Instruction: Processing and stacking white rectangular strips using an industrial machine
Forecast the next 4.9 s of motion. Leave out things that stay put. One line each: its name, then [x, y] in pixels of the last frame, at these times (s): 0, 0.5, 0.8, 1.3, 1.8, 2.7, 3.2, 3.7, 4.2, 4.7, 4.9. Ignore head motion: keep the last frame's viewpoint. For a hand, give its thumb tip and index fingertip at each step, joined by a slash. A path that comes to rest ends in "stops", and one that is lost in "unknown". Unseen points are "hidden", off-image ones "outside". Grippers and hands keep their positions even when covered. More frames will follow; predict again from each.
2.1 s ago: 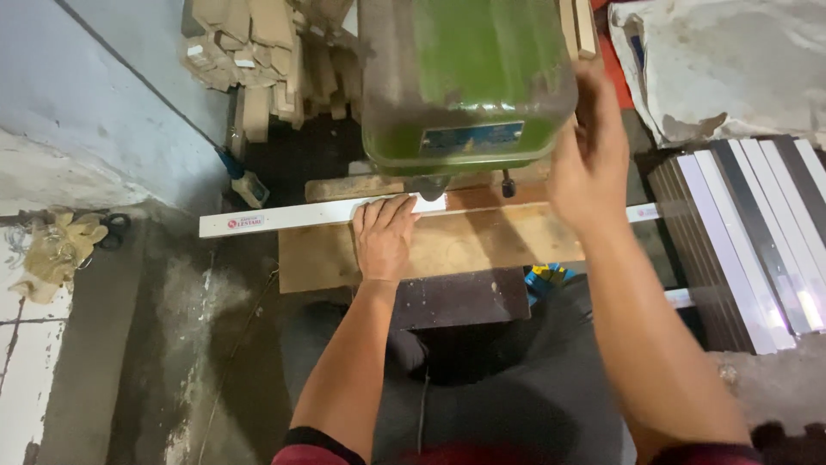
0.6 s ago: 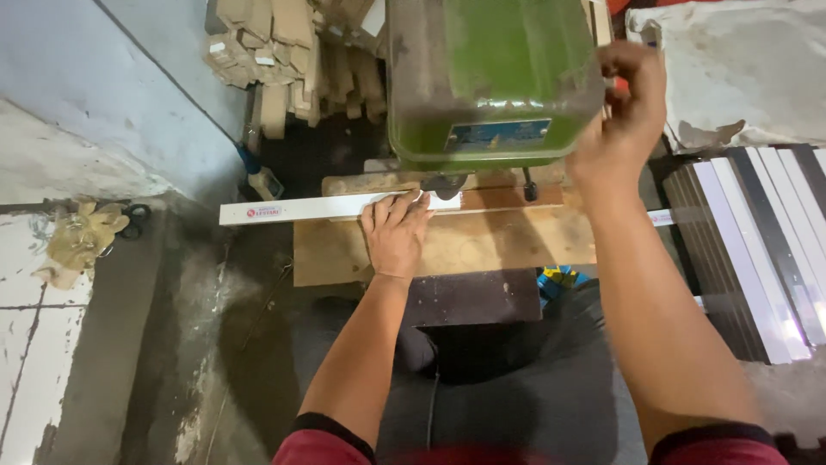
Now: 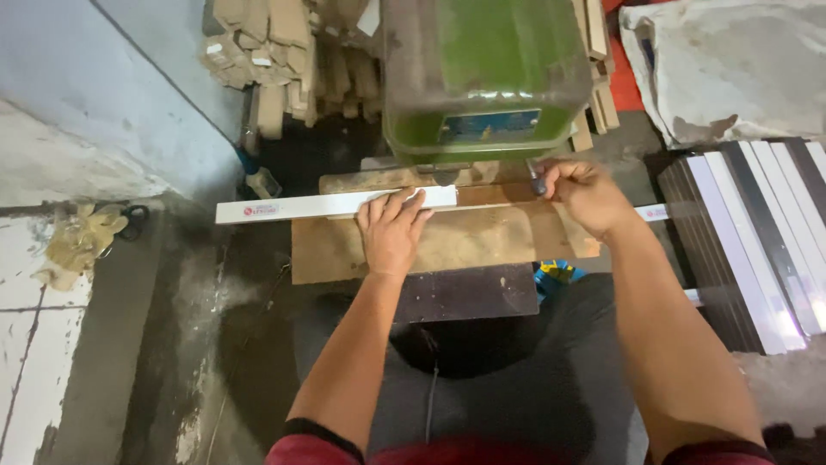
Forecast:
white-faced wooden strip: [337, 204] [337, 206] [392, 213] [502, 198] [513, 195] [513, 191] [513, 190] [457, 201] [360, 204] stops
drill press feed handle with black knobs: [538, 183] [534, 185] [534, 185] [534, 185] [534, 185] [571, 161] [537, 185] stops
left hand: [431, 213]/[424, 195] [249, 204]/[213, 204] [295, 220]/[265, 215] [422, 209]/[413, 194] [421, 198]/[421, 184] [417, 199]/[420, 188] [419, 203]/[421, 190] [365, 219]/[365, 211] [331, 207]/[325, 188] [432, 202]/[421, 185] [431, 201]/[421, 185]
right hand: [553, 182]/[540, 196] [456, 210]/[456, 204] [509, 214]/[506, 210] [634, 182]/[640, 191] [633, 178]/[648, 179] [536, 172]/[541, 179] [557, 177]/[543, 187] [568, 200]/[567, 182] [464, 206]/[471, 194] [467, 204]/[482, 192] [466, 203]/[481, 191]

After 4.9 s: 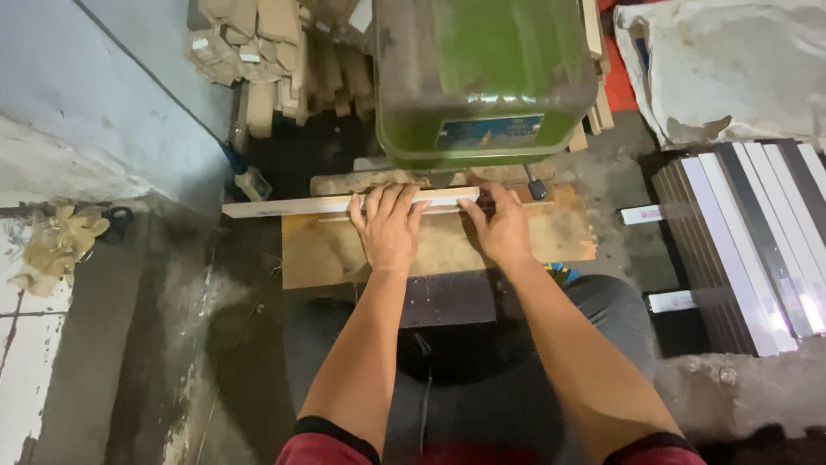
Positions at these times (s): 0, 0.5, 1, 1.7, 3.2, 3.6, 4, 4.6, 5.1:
white-faced wooden strip: [350, 203] [349, 200] [354, 201] [349, 202] outside outside outside hidden hidden
drill press feed handle with black knobs: [536, 186] [534, 186] [549, 173] [535, 182] hidden [537, 185] stops
right hand: [461, 202]/[476, 191] [551, 177]/[532, 180] [522, 165]/[522, 160] [555, 211]/[539, 201] outside outside outside outside [760, 323]/[782, 318]

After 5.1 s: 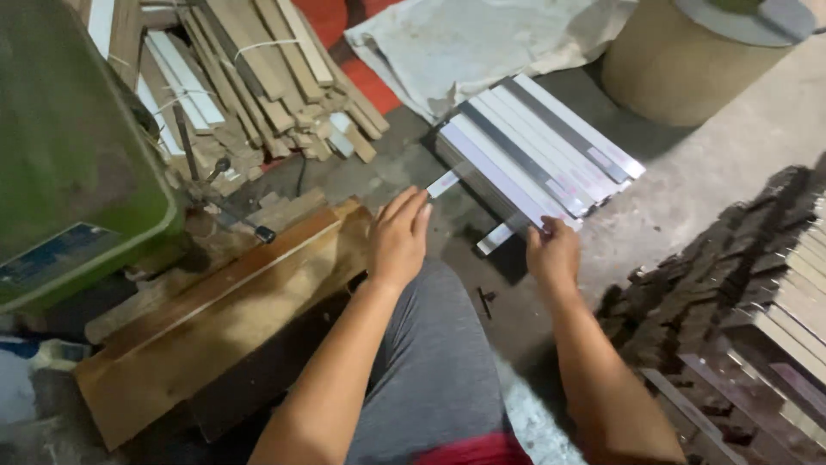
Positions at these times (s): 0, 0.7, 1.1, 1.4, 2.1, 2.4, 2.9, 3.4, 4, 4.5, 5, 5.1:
white-faced wooden strip: [501, 178] [494, 168] [479, 183] [412, 187] [272, 273] [240, 275] [229, 272] [229, 272] [224, 272] stops
left hand: [432, 206]/[430, 190] [481, 223]/[476, 210] [471, 210]/[456, 209] [426, 243]/[415, 253] [147, 356]/[142, 352] [110, 353]/[91, 352] [110, 349]/[81, 355] [103, 352]/[94, 359] [108, 336]/[87, 337] [208, 298]/[199, 286] stops
right hand: [532, 229]/[543, 217] [542, 230]/[552, 213] [490, 233]/[514, 227] [415, 259]/[425, 253] [341, 210]/[365, 194] [329, 215]/[332, 213] [332, 213]/[335, 214] [339, 213]/[340, 211] [333, 205]/[337, 203] [256, 233]/[271, 250] [190, 177]/[195, 173] [163, 160]/[161, 145]

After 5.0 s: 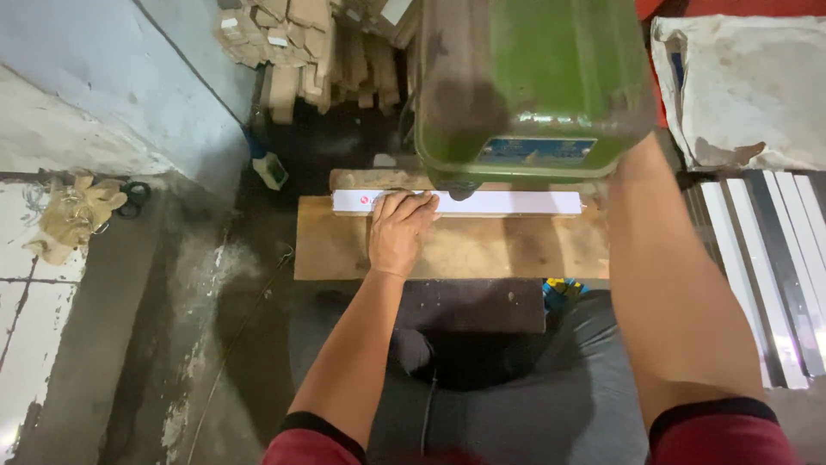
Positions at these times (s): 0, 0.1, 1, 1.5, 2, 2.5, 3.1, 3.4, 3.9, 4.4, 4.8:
white-faced wooden strip: [457, 203] [457, 202] [453, 202] [453, 201] [458, 200] [457, 202] [458, 200] [460, 202] [511, 203] stops
drill press feed handle with black knobs: [571, 196] [578, 197] [593, 183] [593, 184] [635, 147] [580, 196] [562, 198] stops
left hand: [437, 214]/[439, 201] [438, 214]/[440, 201] [440, 211]/[435, 194] [439, 211]/[436, 193] [438, 210]/[436, 199] [429, 211]/[435, 198] [389, 205]/[376, 200] [348, 202]/[334, 210] [392, 206]/[388, 205] [394, 204]/[389, 201] [404, 202]/[386, 188]
right hand: [544, 110]/[540, 106] [561, 86]/[562, 68] [588, 206]/[596, 178] [590, 207]/[596, 179] [627, 147]/[632, 124] [625, 57]/[618, 44] [585, 206]/[593, 205] [583, 211]/[584, 209] [635, 213]/[625, 219] [636, 209]/[627, 213] [638, 199]/[633, 198]

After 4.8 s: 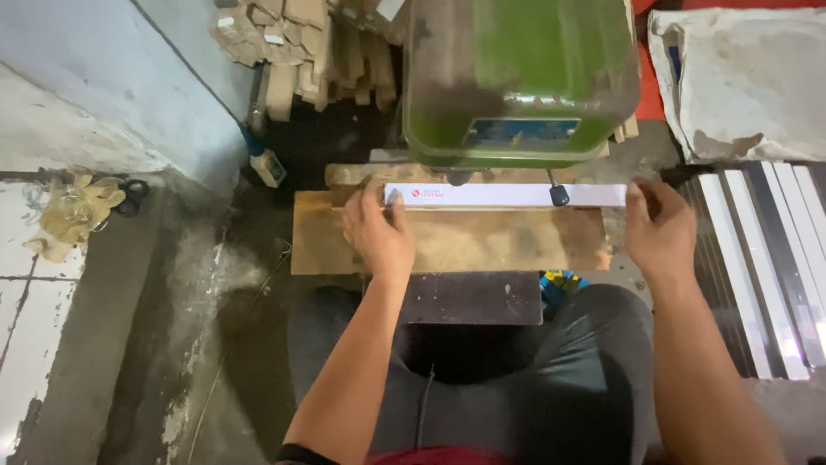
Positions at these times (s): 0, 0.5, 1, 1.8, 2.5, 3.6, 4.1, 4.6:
white-faced wooden strip: [506, 195] [509, 194] [512, 194] [511, 196] [510, 197] [520, 195] [547, 197] [558, 194]
drill press feed handle with black knobs: [558, 192] [546, 181] [560, 193] [586, 167] [587, 168] [550, 189] stops
left hand: [399, 197]/[381, 184] [433, 217]/[439, 194] [431, 219]/[439, 193] [434, 217]/[440, 193] [436, 208]/[439, 194] [418, 209]/[418, 186] [418, 209]/[424, 200] [435, 197]/[436, 192]
right hand: [632, 190]/[628, 190] [551, 174]/[545, 172] [613, 35]/[594, 16] [588, 194]/[588, 164] [589, 186]/[585, 166] [603, 175]/[594, 178] [667, 204]/[655, 204] [676, 202]/[668, 206]

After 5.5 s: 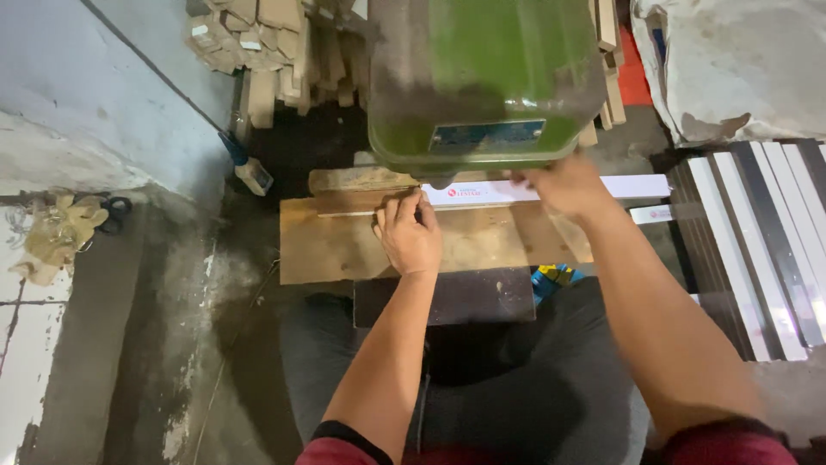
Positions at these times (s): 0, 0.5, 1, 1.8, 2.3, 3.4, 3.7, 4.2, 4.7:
white-faced wooden strip: [545, 190] [541, 188] [545, 189] [544, 201] [546, 200] [539, 197] [455, 200] [379, 198] [380, 198]
drill press feed handle with black knobs: [519, 177] [545, 186] [567, 163] [564, 166] [592, 130] [538, 185] stops
left hand: [421, 200]/[419, 196] [422, 197]/[420, 196] [421, 196]/[420, 195] [424, 199]/[423, 197] [424, 199]/[422, 200] [415, 198]/[415, 193] [326, 212]/[326, 207] [256, 212]/[252, 207] [407, 210]/[406, 194]
right hand: [512, 165]/[516, 187] [567, 35]/[563, 2] [555, 193]/[572, 151] [554, 194]/[568, 158] [587, 139]/[588, 115] [665, 201]/[667, 201] [586, 210]/[585, 200] [508, 198]/[509, 199] [528, 200]/[525, 209]

